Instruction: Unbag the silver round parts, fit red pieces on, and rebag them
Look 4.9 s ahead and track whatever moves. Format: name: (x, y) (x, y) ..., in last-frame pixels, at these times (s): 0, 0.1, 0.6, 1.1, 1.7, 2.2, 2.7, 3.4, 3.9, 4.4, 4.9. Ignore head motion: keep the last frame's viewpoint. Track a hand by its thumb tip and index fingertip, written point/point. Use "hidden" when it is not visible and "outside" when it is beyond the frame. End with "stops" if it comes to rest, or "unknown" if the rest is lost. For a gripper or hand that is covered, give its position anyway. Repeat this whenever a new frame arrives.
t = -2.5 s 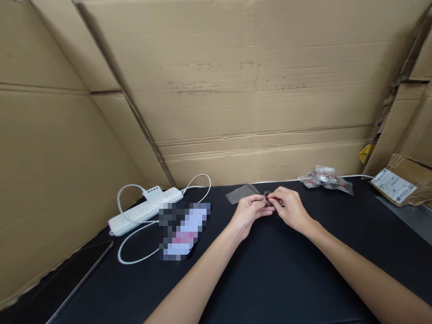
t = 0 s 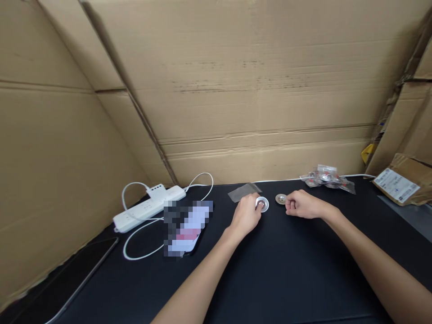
silver round part with red piece: (281, 199) (281, 199) (281, 201) (271, 196) (268, 194) (271, 193) (273, 194) (271, 191) (274, 198) (282, 188) (281, 190)
silver round metal cap: (262, 204) (262, 204) (264, 201) (268, 196) (265, 194) (268, 193) (270, 195) (264, 198) (263, 201) stops
left hand: (263, 202)/(264, 205) (262, 202)/(262, 204) (266, 201)/(266, 197) (270, 197)/(271, 197) (270, 195)/(274, 194) (277, 199)/(280, 192) (276, 198)/(281, 193) (269, 194)/(268, 196) (269, 197)/(271, 199) (262, 198)/(260, 199) (263, 202)/(261, 202)
right hand: (288, 212)/(290, 214) (288, 207)/(289, 210) (283, 199)/(283, 201) (277, 190)/(275, 191) (274, 195)/(268, 195) (276, 193)/(271, 193) (277, 195)/(272, 195) (271, 197)/(267, 184) (274, 196)/(273, 195) (281, 185)/(279, 186) (279, 189)/(277, 188)

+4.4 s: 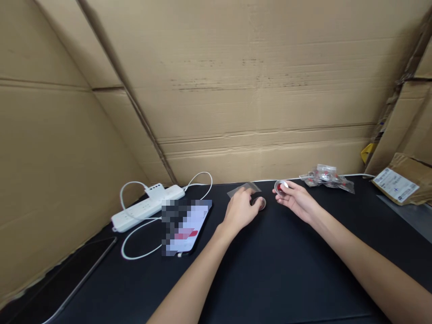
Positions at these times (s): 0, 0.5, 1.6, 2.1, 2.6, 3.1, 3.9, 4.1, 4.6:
silver round part with red piece: (281, 188) (280, 190) (269, 191) (267, 190) (270, 190) (268, 189) (277, 184) (275, 185) (273, 187)
silver round metal cap: (261, 203) (262, 204) (266, 193) (265, 191) (268, 191) (267, 190) hidden hidden hidden
small clear plastic bag: (242, 188) (242, 188) (242, 188) (242, 188) (242, 188) (242, 188) (245, 191) (248, 193) (261, 194)
left hand: (261, 198)/(259, 199) (262, 202)/(260, 201) (265, 189)/(268, 188) (264, 187)/(266, 188) (266, 187)/(270, 192) (262, 184)/(268, 190) (240, 190)/(234, 188) (243, 197)/(234, 195) (256, 190)/(251, 185)
right hand: (280, 185)/(278, 185) (278, 188)/(276, 187) (270, 197)/(264, 185) (271, 195)/(269, 184) (275, 197)/(273, 193) (276, 194)/(274, 194) (282, 188)/(283, 190) (281, 189)/(282, 191) (279, 190)/(279, 193)

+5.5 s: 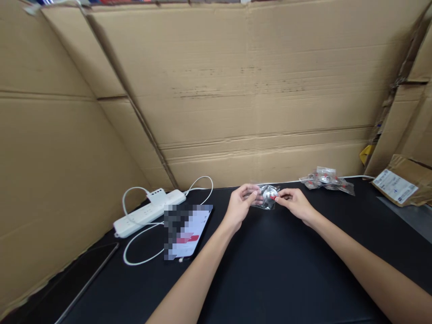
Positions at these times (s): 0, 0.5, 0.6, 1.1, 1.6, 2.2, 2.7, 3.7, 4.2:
silver round part with red piece: (269, 193) (269, 199) (270, 200) (268, 201) (264, 201) (267, 202) (273, 209) stops
small clear plastic bag: (265, 197) (268, 201) (268, 202) (269, 202) (267, 203) (269, 195) (273, 204) (274, 207) (275, 209)
left hand: (262, 192)/(260, 189) (271, 202)/(269, 194) (273, 203)/(269, 196) (278, 206)/(274, 198) (275, 202)/(275, 197) (269, 196)/(269, 194) (271, 195)/(272, 197) (268, 193)/(267, 191) (272, 199)/(271, 201)
right hand: (274, 198)/(275, 200) (274, 204)/(274, 205) (274, 205)/(275, 206) (274, 202)/(274, 206) (274, 195)/(272, 198) (276, 193)/(276, 194) (277, 192)/(277, 193) (275, 195)/(272, 189) (272, 199)/(274, 198)

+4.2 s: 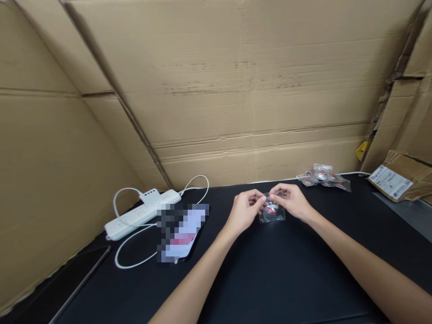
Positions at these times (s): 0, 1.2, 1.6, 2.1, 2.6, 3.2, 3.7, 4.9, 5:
silver round part with red piece: (271, 210) (272, 221) (271, 221) (270, 220) (270, 218) (269, 217) (268, 216) stops
small clear plastic bag: (272, 208) (272, 219) (272, 219) (272, 218) (271, 215) (270, 214) (269, 213) stops
left hand: (269, 198)/(268, 200) (266, 207)/(266, 209) (265, 208)/(265, 209) (263, 207)/(263, 208) (262, 206)/(261, 208) (260, 205)/(260, 207) (258, 204)/(258, 206) (254, 204)/(254, 205) (254, 203)/(254, 205)
right hand: (269, 198)/(271, 196) (272, 208)/(270, 207) (272, 208)/(270, 207) (272, 207)/(271, 206) (272, 205)/(272, 205) (274, 204)/(274, 204) (276, 202)/(274, 202) (279, 200)/(278, 200) (280, 200)/(278, 200)

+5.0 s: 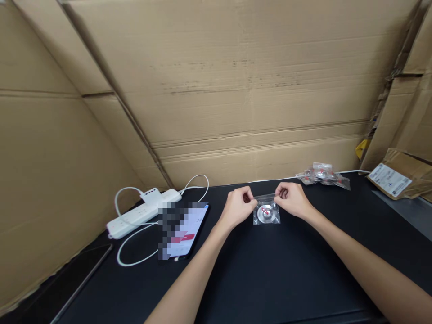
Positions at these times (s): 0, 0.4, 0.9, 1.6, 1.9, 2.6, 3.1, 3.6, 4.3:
silver round part with red piece: (266, 212) (268, 213) (268, 211) (268, 211) (268, 211) (265, 205) (254, 194) (253, 187) hidden
small clear plastic bag: (267, 210) (269, 209) (269, 208) (268, 209) (269, 210) (266, 201) (255, 194) (254, 188) hidden
pile of bagged silver parts: (323, 176) (323, 176) (323, 176) (323, 176) (323, 176) (323, 176) (323, 176) (317, 181) (272, 181)
left hand: (253, 202)/(253, 203) (264, 205)/(264, 203) (267, 198)/(266, 203) (267, 200)/(266, 202) (267, 199)/(266, 203) (268, 196)/(266, 197) (256, 193)/(250, 186) (260, 195)/(258, 184) (262, 181)/(253, 177)
right hand: (278, 198)/(277, 198) (278, 196)/(277, 196) (270, 195)/(271, 196) (269, 197)/(269, 197) (268, 198)/(269, 198) (267, 202)/(267, 200) (296, 178)/(299, 171) (304, 180)/(309, 171) (266, 184)/(272, 172)

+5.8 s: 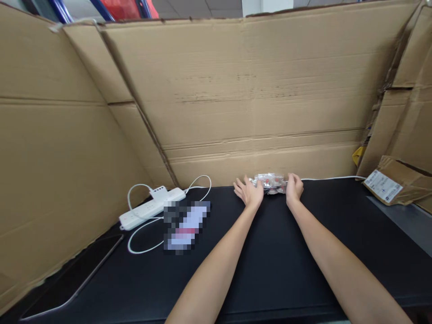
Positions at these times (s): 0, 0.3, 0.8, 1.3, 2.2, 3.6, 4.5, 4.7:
left hand: (258, 180)/(247, 176) (255, 178)/(249, 176) (270, 178)/(262, 177) (271, 180)/(262, 171) (259, 193)/(264, 185) (257, 198)/(255, 197) (259, 195)/(260, 200) (261, 199)/(259, 202)

